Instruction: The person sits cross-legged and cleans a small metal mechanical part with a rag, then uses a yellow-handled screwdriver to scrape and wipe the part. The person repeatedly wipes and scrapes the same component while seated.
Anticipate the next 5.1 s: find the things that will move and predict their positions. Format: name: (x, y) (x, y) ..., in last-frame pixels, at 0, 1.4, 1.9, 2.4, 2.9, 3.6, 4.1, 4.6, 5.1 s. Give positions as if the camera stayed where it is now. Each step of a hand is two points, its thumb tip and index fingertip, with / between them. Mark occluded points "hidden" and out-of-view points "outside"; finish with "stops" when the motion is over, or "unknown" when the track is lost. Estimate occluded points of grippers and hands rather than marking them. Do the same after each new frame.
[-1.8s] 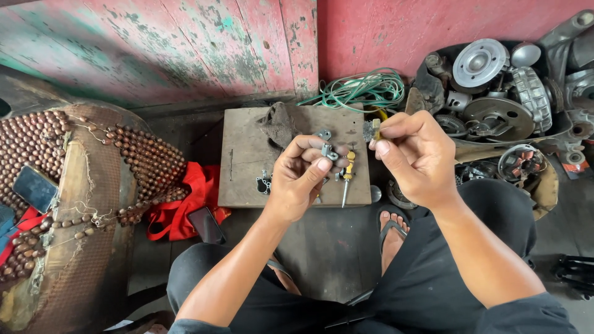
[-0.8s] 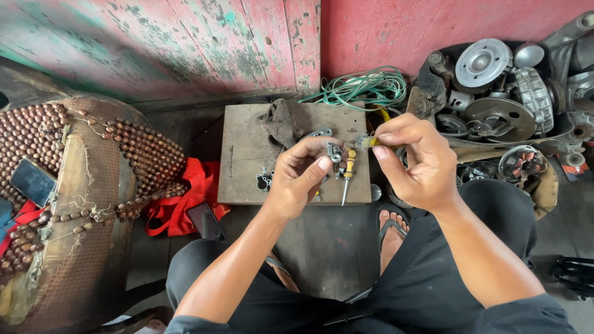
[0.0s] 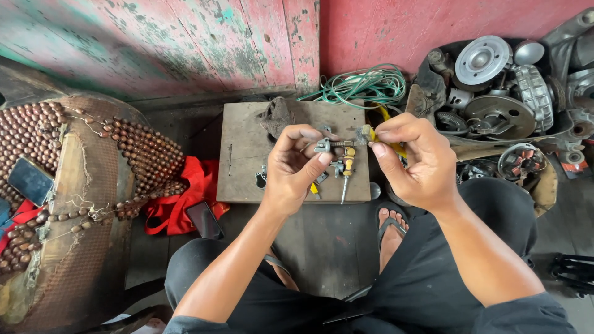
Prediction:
small metal part with spring-loaded stem: (330, 145) (323, 132) (333, 136) (330, 135) (319, 132) (329, 135) stops
yellow-handled small brush: (373, 136) (347, 136) (350, 141) (348, 141) (347, 138) (348, 138) (353, 134) stops
left hand: (329, 154)/(320, 135) (322, 147)/(313, 136) (331, 151)/(322, 142) (330, 150)/(320, 142) (318, 143)/(312, 128) (332, 150)/(323, 135) stops
right hand: (377, 143)/(384, 139) (345, 137)/(349, 145) (351, 141)/(348, 147) (349, 142)/(348, 146) (349, 140)/(352, 145) (351, 138)/(353, 145) (354, 135)/(359, 140) (351, 133)/(358, 138) (351, 134)/(353, 140)

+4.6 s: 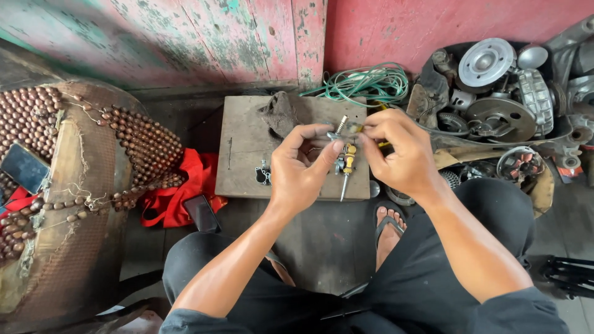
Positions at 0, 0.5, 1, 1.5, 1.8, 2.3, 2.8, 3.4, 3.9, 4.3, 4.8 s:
yellow-handled small brush: (359, 129) (361, 131) (367, 129) (359, 125) (358, 126) (359, 135) (367, 122) (373, 118) (360, 136) (363, 129) (370, 133)
right hand: (359, 129)/(365, 134) (359, 130)/(361, 136) (368, 129)/(371, 135) (363, 125)/(367, 134) (358, 128)/(365, 137) (358, 137)/(360, 143) (371, 122)/(374, 131) (381, 118)/(382, 126) (368, 134)/(370, 146) (371, 130)/(376, 138) (376, 136)/(382, 143)

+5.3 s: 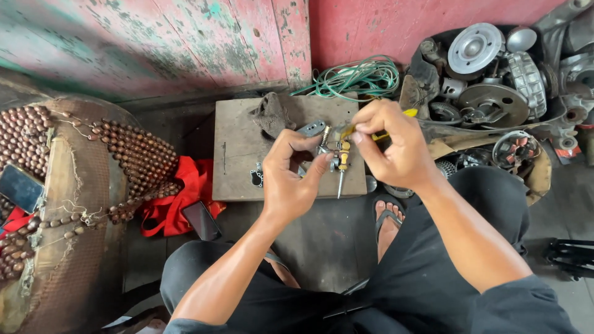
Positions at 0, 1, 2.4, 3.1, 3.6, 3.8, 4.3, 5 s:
yellow-handled small brush: (351, 129) (345, 132) (353, 130) (349, 135) (344, 138) (345, 137) (344, 143) (349, 136)
left hand: (329, 153)/(318, 142) (327, 153)/(317, 144) (331, 154)/(319, 146) (337, 157)/(321, 139) stops
right hand: (356, 130)/(364, 133) (350, 133)/(359, 140) (357, 127)/(365, 132) (355, 133)/(362, 136) (350, 137)/(357, 142) (352, 135)/(360, 142) (351, 141)/(359, 148) (358, 131)/(366, 140)

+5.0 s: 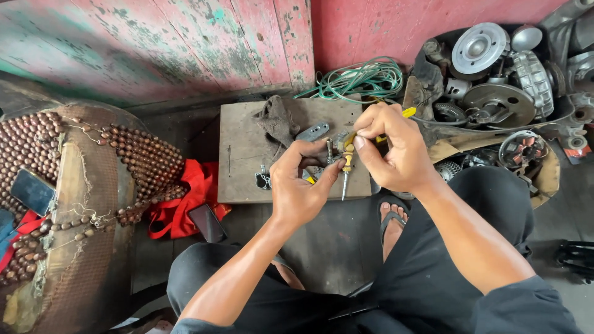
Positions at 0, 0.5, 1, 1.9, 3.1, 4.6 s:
yellow-handled small brush: (351, 138) (352, 139) (347, 149) stops
right hand: (359, 134)/(368, 142) (358, 135)/(367, 142) (353, 145)/(362, 153) (351, 148)/(361, 156) stops

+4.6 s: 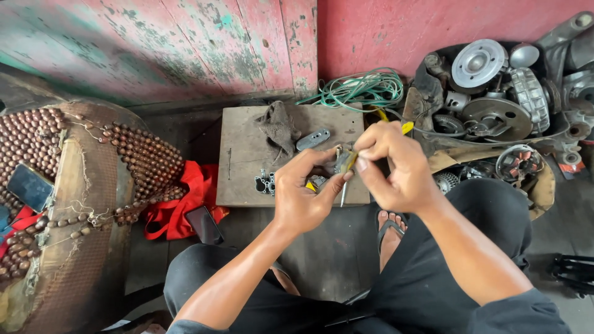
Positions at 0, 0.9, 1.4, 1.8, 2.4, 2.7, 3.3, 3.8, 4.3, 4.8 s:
yellow-handled small brush: (353, 158) (356, 156) (357, 154) (358, 153) (359, 153) (356, 158) (359, 152) (361, 147) (370, 126) (356, 148)
left hand: (348, 171)/(336, 151) (347, 172)/(339, 150) (346, 173)/(338, 149) (346, 172)/(337, 146) (346, 174)/(335, 146) (345, 172)/(336, 146) (342, 174)/(335, 148) (342, 173)/(338, 149) (335, 168)/(336, 147) (328, 161)/(339, 145)
right hand: (358, 156)/(367, 161) (362, 153)/(369, 159) (362, 153)/(370, 158) (365, 150)/(370, 156) (367, 150)/(373, 158) (360, 156)/(370, 163) (365, 149)/(375, 157) (367, 143)/(376, 151) (378, 125)/(386, 133) (362, 148)/(367, 153)

